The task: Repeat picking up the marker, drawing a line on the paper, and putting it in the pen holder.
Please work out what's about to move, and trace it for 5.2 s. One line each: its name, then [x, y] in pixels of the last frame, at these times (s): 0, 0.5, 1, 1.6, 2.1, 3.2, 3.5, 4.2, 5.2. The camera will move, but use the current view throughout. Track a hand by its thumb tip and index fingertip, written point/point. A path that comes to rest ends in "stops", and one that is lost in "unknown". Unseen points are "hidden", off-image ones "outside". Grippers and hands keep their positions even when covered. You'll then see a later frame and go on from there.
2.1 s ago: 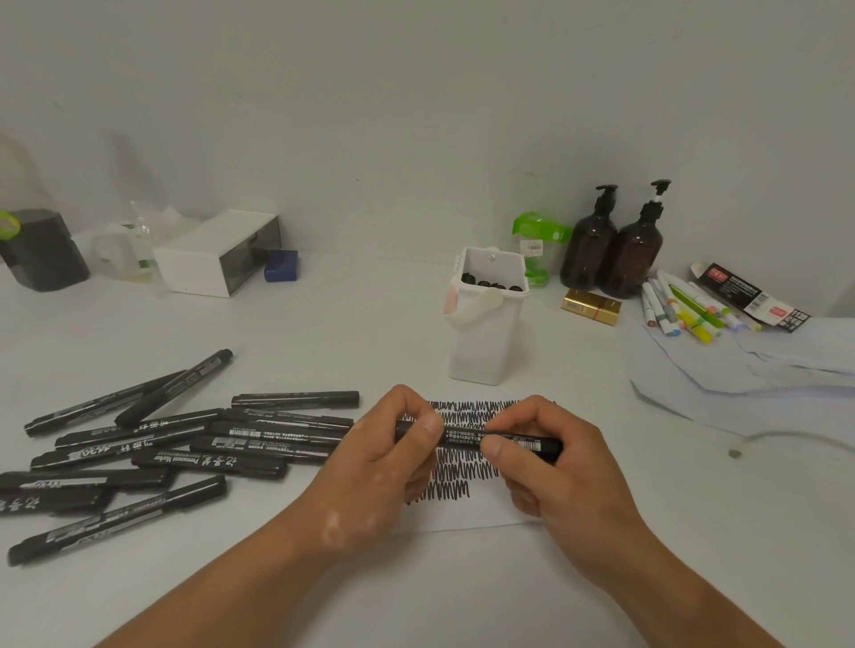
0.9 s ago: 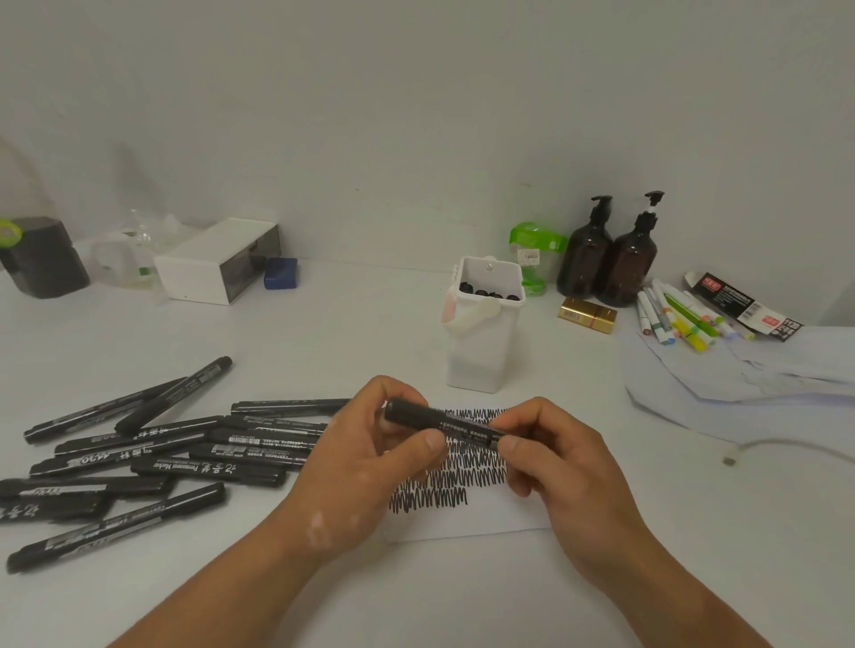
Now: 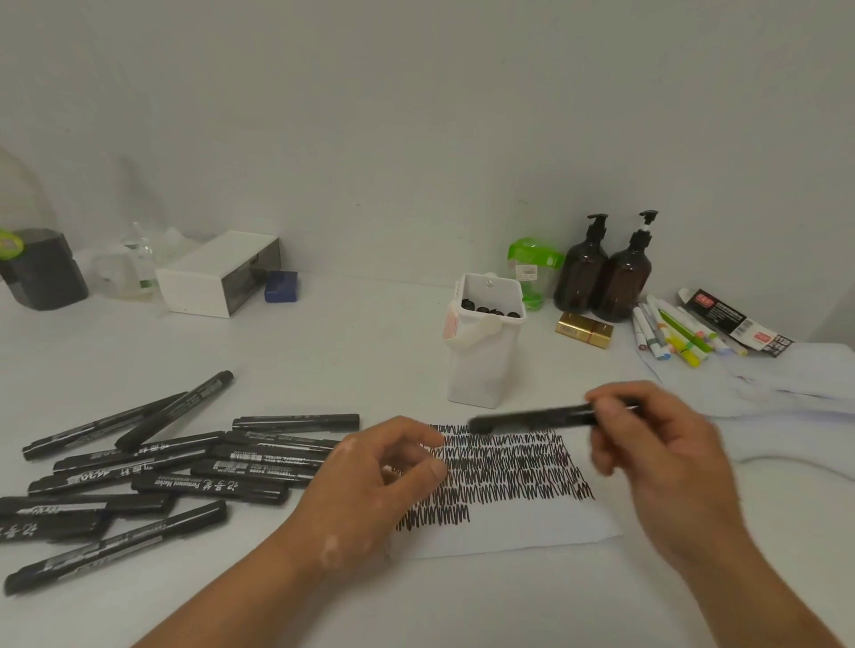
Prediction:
black marker: [554, 418] [517, 242] [474, 303] hidden hidden hidden hidden hidden hidden
black marker: [210, 486] [210, 486] [210, 486] [210, 486] [210, 486] [227, 499] [359, 459] [472, 459] [499, 484]
left hand: [445, 462]/[447, 445] [435, 460]/[437, 450] [435, 458]/[436, 456] [435, 459]/[435, 458] [428, 470]/[434, 466] [307, 491]/[316, 479] [379, 421]/[399, 414] [428, 469]/[434, 440] [499, 498]/[487, 510]
right hand: [595, 408]/[588, 402] [513, 211]/[520, 213] [470, 284]/[480, 307] [499, 259]/[489, 274] [511, 483]/[509, 473] [501, 504]/[505, 499] [497, 498]/[500, 489] [505, 468]/[504, 457] [483, 491]/[483, 493]

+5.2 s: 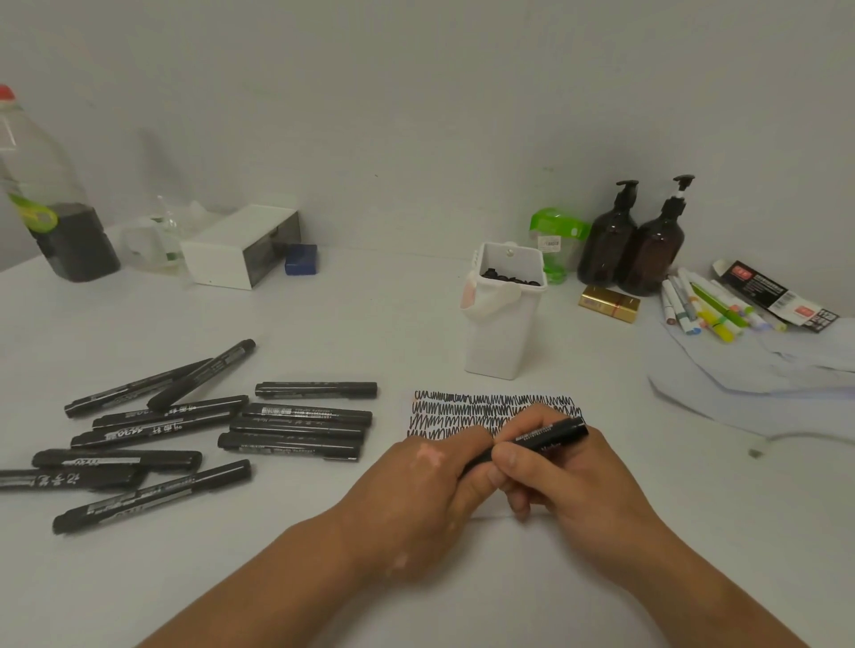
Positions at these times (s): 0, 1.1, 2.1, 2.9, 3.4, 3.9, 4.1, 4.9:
black marker: [514, 449] [551, 447] [545, 451] [580, 429] [580, 411] [529, 426] [510, 431] [515, 434]
left hand: [514, 461]/[502, 474] [499, 502]/[481, 436] [491, 495]/[474, 438] [447, 442]/[459, 406] [454, 441]/[458, 416] [472, 441]/[484, 421] [457, 414]/[465, 427] [473, 411]/[462, 437]
right hand: [497, 454]/[497, 457] [517, 450]/[505, 449] [505, 464]/[505, 460] [535, 432]/[542, 433] [575, 402]/[572, 411] [542, 429]/[529, 421] [522, 443]/[514, 425] [519, 440]/[524, 429]

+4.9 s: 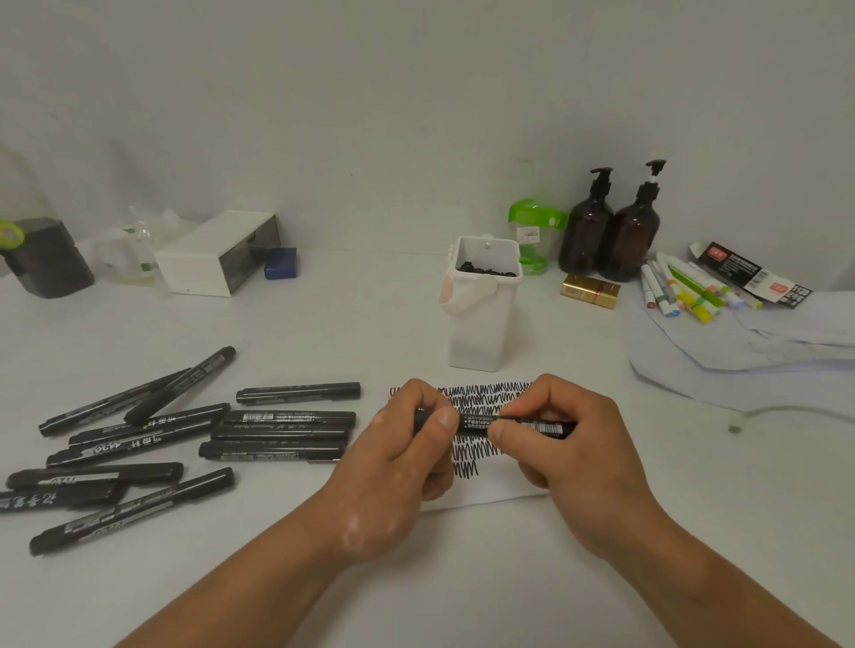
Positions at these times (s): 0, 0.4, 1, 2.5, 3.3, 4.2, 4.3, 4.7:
black marker: [492, 425] [489, 423] [444, 418] [504, 252] hidden hidden hidden hidden
black marker: [271, 452] [271, 452] [271, 452] [271, 452] [271, 452] [272, 453] [275, 452] [364, 389]
left hand: [449, 405]/[441, 431] [461, 429]/[450, 425] [452, 425]/[455, 402] [431, 421]/[434, 418] [430, 419]/[433, 422] [295, 452]/[316, 433] [303, 449]/[324, 431] [380, 379]/[385, 370]
right hand: [496, 430]/[502, 419] [494, 428]/[498, 422] [470, 455]/[467, 448] [502, 231]/[500, 239] [521, 277]/[528, 288] [498, 446]/[506, 447] [498, 446]/[506, 447] [497, 437]/[504, 437]

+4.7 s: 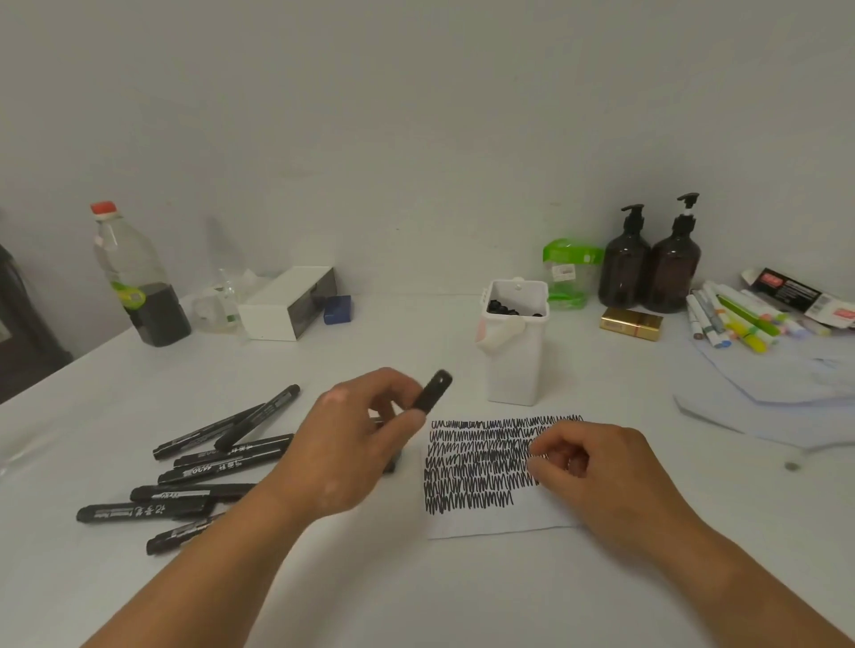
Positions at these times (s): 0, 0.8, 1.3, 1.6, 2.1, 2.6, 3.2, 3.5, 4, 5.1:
black marker: [405, 421] [495, 460] [515, 464] [520, 463] [575, 436] [553, 458] [552, 461] [558, 460] [566, 456] [548, 435]
left hand: [418, 412]/[422, 404] [470, 474]/[478, 448] [510, 473]/[501, 486] [514, 474]/[507, 488] [519, 510]/[505, 450] [497, 510]/[483, 455] [497, 507]/[483, 451] [498, 509]/[482, 452] [499, 511]/[483, 456] [468, 463]/[477, 438]
right hand: [529, 467]/[535, 467] [521, 466]/[519, 441] [494, 463]/[501, 470] [499, 463]/[505, 472] [559, 430]/[561, 435] [523, 469]/[522, 464] [521, 472]/[524, 468] [527, 473]/[526, 466] [537, 469]/[535, 467] [558, 431]/[551, 432]

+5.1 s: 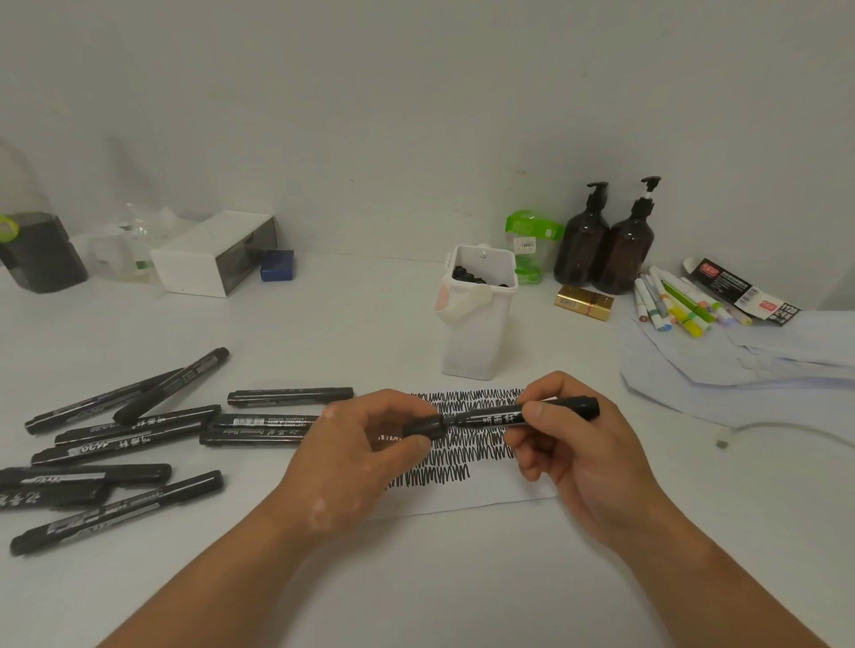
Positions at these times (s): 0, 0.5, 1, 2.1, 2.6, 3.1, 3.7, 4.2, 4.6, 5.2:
black marker: [514, 414] [477, 426] [469, 428] [434, 399] [456, 433] [569, 380] [520, 223] [492, 278] hidden hidden
left hand: [425, 441]/[437, 416] [422, 417]/[429, 423] [424, 407]/[410, 435] [437, 427]/[436, 405] [447, 446]/[453, 430] [436, 437]/[435, 426] [424, 433]/[423, 426] [428, 440]/[427, 434] [428, 437]/[426, 433] [428, 447]/[428, 446]
right hand: [526, 410]/[519, 412] [493, 432]/[481, 419] [471, 433]/[481, 426] [477, 445]/[474, 427] [491, 427]/[480, 404] [611, 366]/[602, 369] [515, 191]/[522, 190] [491, 266]/[485, 277] [497, 255]/[480, 265] [511, 428]/[503, 425]

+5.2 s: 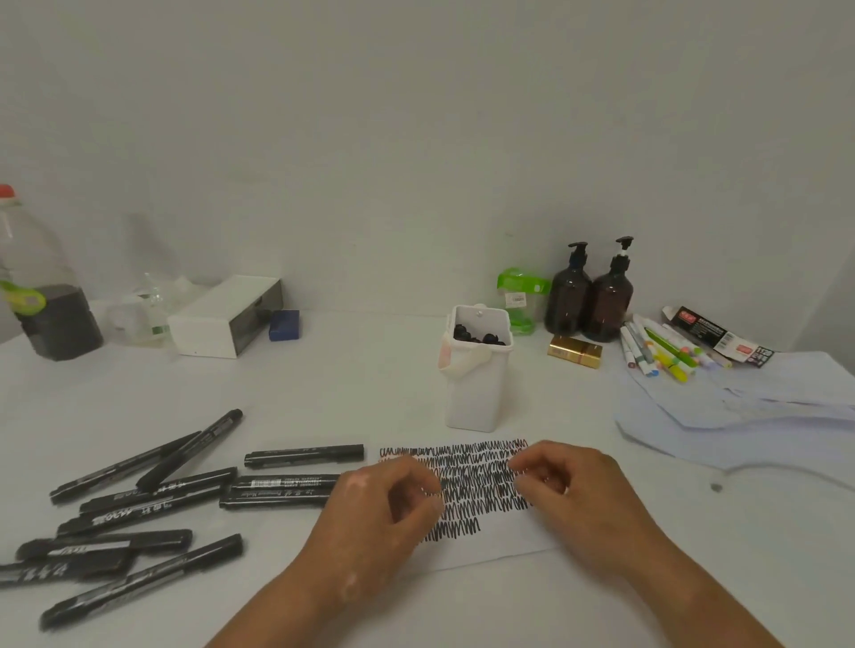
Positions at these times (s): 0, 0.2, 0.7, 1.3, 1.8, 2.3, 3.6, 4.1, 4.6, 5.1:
black marker: [142, 581] [142, 581] [148, 576] [319, 555] [467, 494] [484, 490] [561, 478] [535, 493] stops
left hand: [440, 501]/[441, 501] [442, 514]/[444, 512] [231, 545]/[243, 506] [348, 478]/[350, 457] [426, 458]/[430, 435] [458, 509]/[472, 499] [475, 543]/[463, 486] [473, 543]/[459, 485] stops
right hand: [517, 479]/[509, 477] [509, 493]/[504, 489] [480, 514]/[479, 515] [481, 512]/[482, 513] [488, 531]/[480, 503] [488, 498]/[490, 477] [530, 475]/[512, 471] [499, 506]/[493, 500] [504, 513]/[499, 507] [505, 506]/[503, 503]

